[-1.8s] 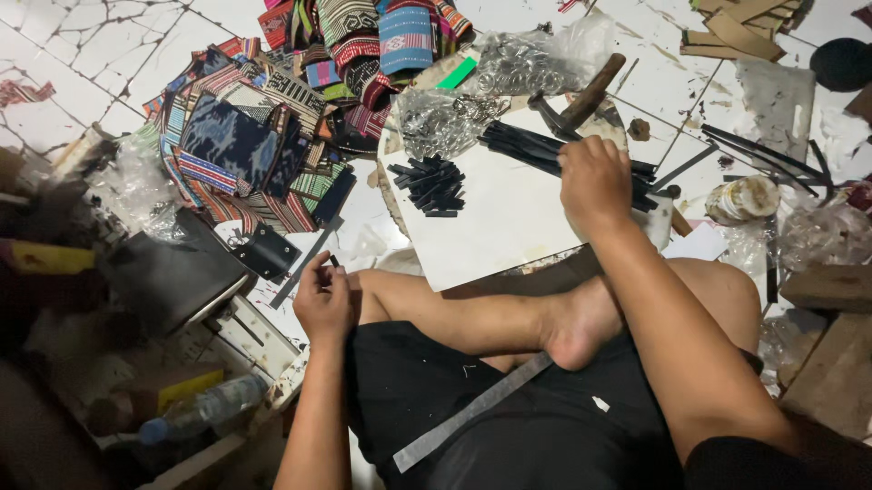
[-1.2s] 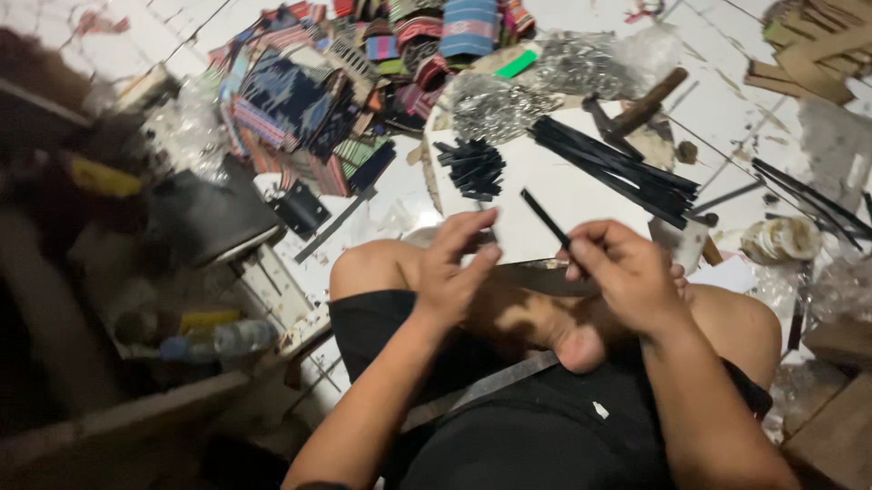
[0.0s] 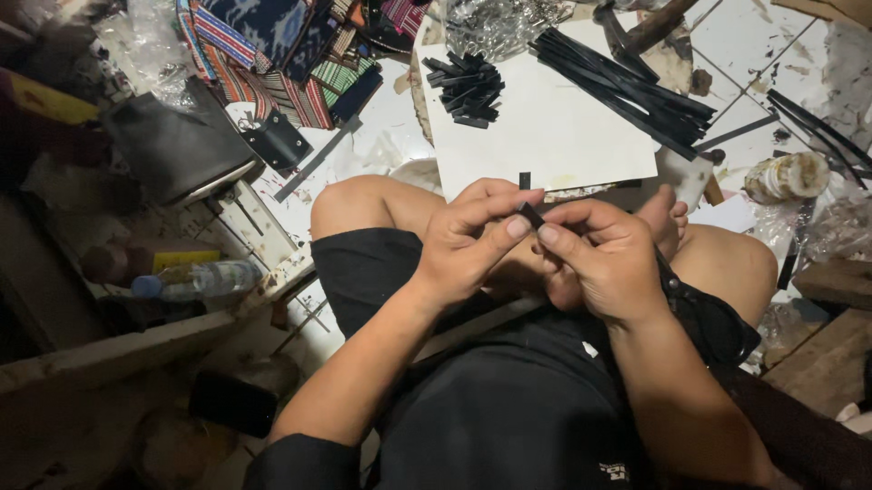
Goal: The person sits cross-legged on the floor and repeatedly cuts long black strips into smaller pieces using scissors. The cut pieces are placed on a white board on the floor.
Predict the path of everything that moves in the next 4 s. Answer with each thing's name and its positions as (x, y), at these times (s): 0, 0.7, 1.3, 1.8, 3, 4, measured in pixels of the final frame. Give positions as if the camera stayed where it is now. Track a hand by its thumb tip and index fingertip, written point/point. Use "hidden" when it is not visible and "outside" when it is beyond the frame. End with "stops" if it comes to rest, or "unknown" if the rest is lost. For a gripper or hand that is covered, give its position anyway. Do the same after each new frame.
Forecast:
pair of long black strips: (533, 216) (543, 210) (543, 238) (544, 236) (536, 231) (530, 227)
short black measuring strip: (525, 181) (530, 238) hidden hidden hidden hidden
left hand: (526, 225)/(532, 195) (530, 245)/(537, 226) (538, 247)/(550, 225) (535, 247)/(553, 219) (517, 216)/(525, 203) (506, 213)/(517, 197)
right hand: (545, 228)/(549, 218) (573, 184)/(553, 176) (555, 246)/(573, 231) (550, 242)/(569, 235) (548, 248)/(543, 228) (542, 245)/(541, 227)

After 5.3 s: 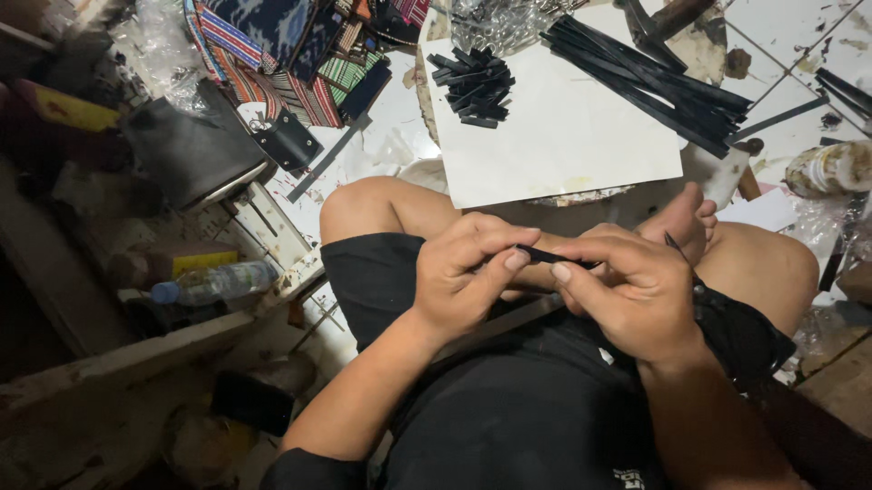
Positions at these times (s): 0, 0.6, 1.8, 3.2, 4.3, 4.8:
black metal scissors: (702, 291) (702, 291) (560, 276) (599, 270) (631, 309) (631, 309)
pair of long black strips: (545, 256) (547, 263) (568, 168) (588, 169) (607, 143) (614, 157)
left hand: (521, 251)/(529, 231) (535, 261)/(541, 253) (521, 195)/(520, 192) (475, 116)/(471, 109) (406, 197)/(409, 187) (425, 203)/(424, 186)
right hand: (555, 265)/(554, 246) (539, 256)/(550, 262) (536, 300)/(548, 300) (602, 305)/(616, 271) (560, 194)/(556, 185) (581, 204)/(569, 186)

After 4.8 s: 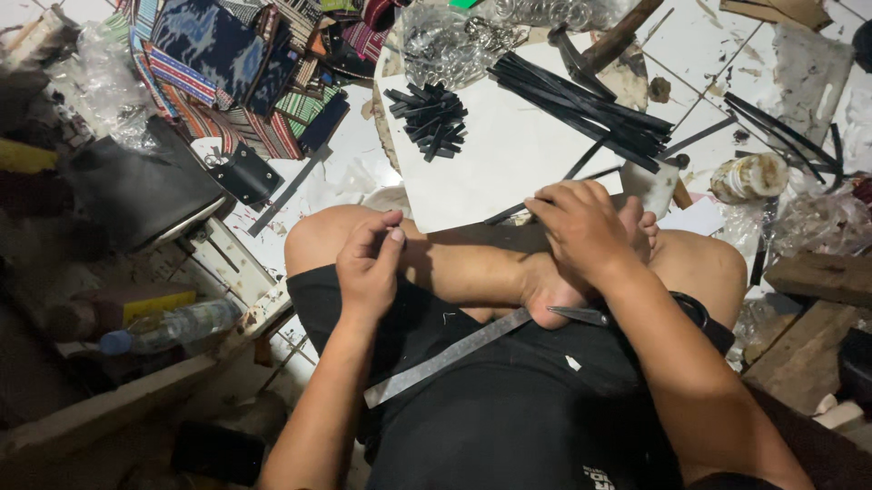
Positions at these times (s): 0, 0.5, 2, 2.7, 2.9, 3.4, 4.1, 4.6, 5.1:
pair of long black strips: (570, 177) (569, 196) (508, 255) (505, 277) (504, 279) (511, 285) (539, 232) (504, 269) (503, 277)
short black measuring strip: hidden hidden hidden (495, 250) (497, 253) (497, 257) (486, 267) hidden hidden
left hand: (396, 229)/(394, 213) (422, 238)/(418, 219) (509, 262)/(508, 245) (505, 285)/(509, 257) (503, 286)/(509, 260) (501, 297)/(508, 269) (476, 263)/(483, 243) (506, 279)/(511, 255) (503, 284)/(510, 262)
right hand: (543, 221)/(531, 206) (533, 213)/(536, 208) (519, 267)/(520, 271) (511, 293)/(520, 279) (512, 293)/(520, 282) (521, 286)/(513, 271) (541, 242)/(547, 231) (514, 281)/(518, 264) (508, 286)/(516, 250)

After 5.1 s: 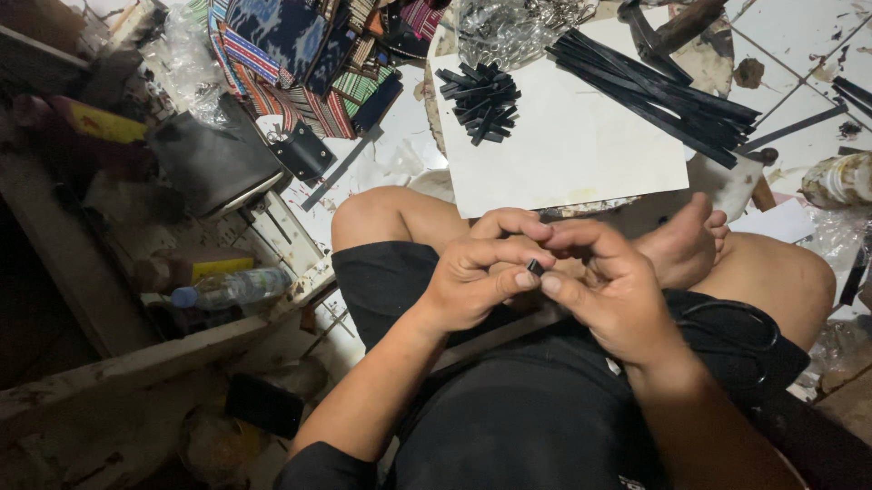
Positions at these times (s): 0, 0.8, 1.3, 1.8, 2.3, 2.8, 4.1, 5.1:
black metal scissors: (722, 331) (722, 331) (722, 331) (722, 331) (722, 331) (722, 331) (622, 300) (553, 266)
pair of long black strips: (535, 268) (535, 279) (546, 280) (569, 271) (557, 281) (550, 247) (569, 171) (571, 183)
left hand: (534, 275)/(544, 253) (532, 284)/(527, 264) (539, 289)/(536, 257) (525, 263)/(525, 247) (547, 289)/(553, 270) (534, 236)/(536, 233) (518, 201)/(519, 207) (525, 207)/(527, 206)
right hand: (541, 279)/(553, 242) (538, 286)/(540, 297) (547, 282)/(545, 277) (573, 279)/(559, 252) (557, 280)/(555, 280) (664, 269)/(669, 239) (589, 330)/(593, 293) (535, 288)/(549, 300)

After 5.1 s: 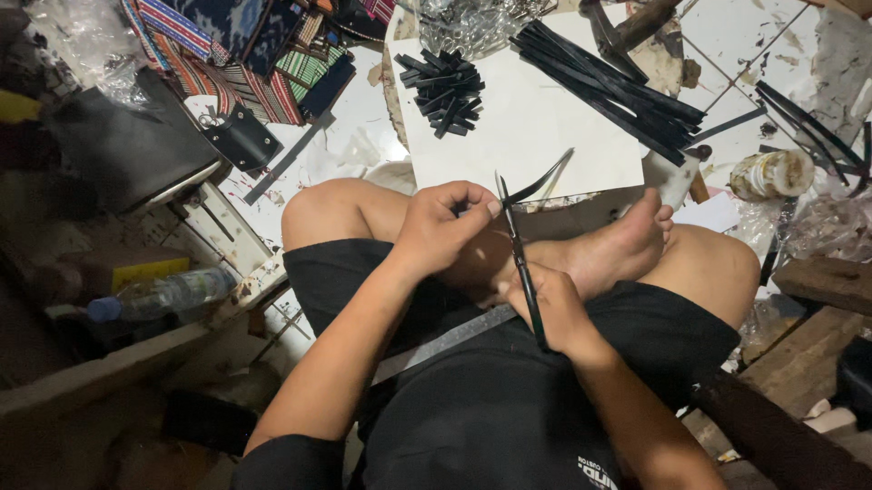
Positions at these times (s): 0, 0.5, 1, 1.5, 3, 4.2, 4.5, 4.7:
black metal scissors: (522, 265) (548, 261) (641, 299) (701, 331) stops
pair of long black strips: (540, 182) (533, 123) (533, 123) (522, 131) (521, 190) (518, 262) (513, 262) (511, 263)
short black measuring strip: hidden hidden hidden (394, 196) (502, 198) hidden hidden hidden
left hand: (494, 207)/(496, 205) (452, 138)/(452, 129) (430, 121)/(432, 118) (389, 201)/(393, 193) (497, 191)/(501, 170) (510, 270)/(515, 240) stops
right hand: (501, 286)/(515, 298) (527, 285)/(541, 284) (665, 301)/(676, 287) (507, 160)/(502, 132) (540, 178)/(531, 159) (519, 253)/(525, 251) (513, 255)/(523, 240) (510, 254)/(522, 238)

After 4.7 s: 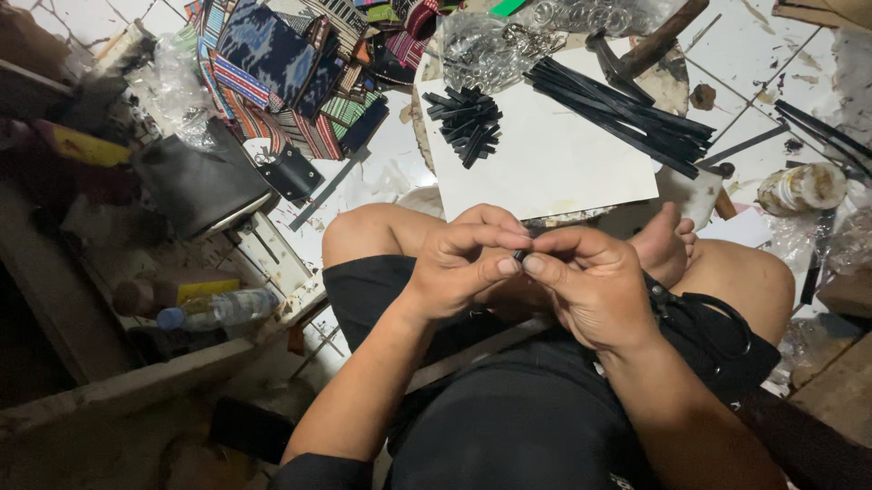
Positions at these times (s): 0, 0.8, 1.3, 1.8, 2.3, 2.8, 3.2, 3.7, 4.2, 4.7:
black metal scissors: (685, 313) (685, 313) (685, 313) (685, 313) (685, 313) (685, 313) (659, 312) (569, 315) (548, 278) (546, 269)
pair of long black strips: (520, 256) (539, 254) (531, 250) (529, 272) (539, 286) (558, 272) (524, 144) (563, 179) (565, 198) (556, 194)
left hand: (518, 267)/(523, 242) (506, 249)/(501, 233) (510, 253)/(503, 238) (500, 273)/(498, 273) (535, 288)/(537, 285) (528, 268)/(536, 270) (479, 180)/(481, 187) (509, 205)/(510, 213) (518, 221)/(517, 225) (514, 213)/(514, 217)
right hand: (523, 255)/(534, 241) (542, 263)/(552, 234) (551, 261)/(550, 245) (550, 277)/(539, 270) (546, 285)/(552, 291) (580, 285)/(585, 260) (691, 360)/(711, 340) (539, 323)/(562, 337) (529, 300)/(542, 308) (521, 287)/(541, 304)

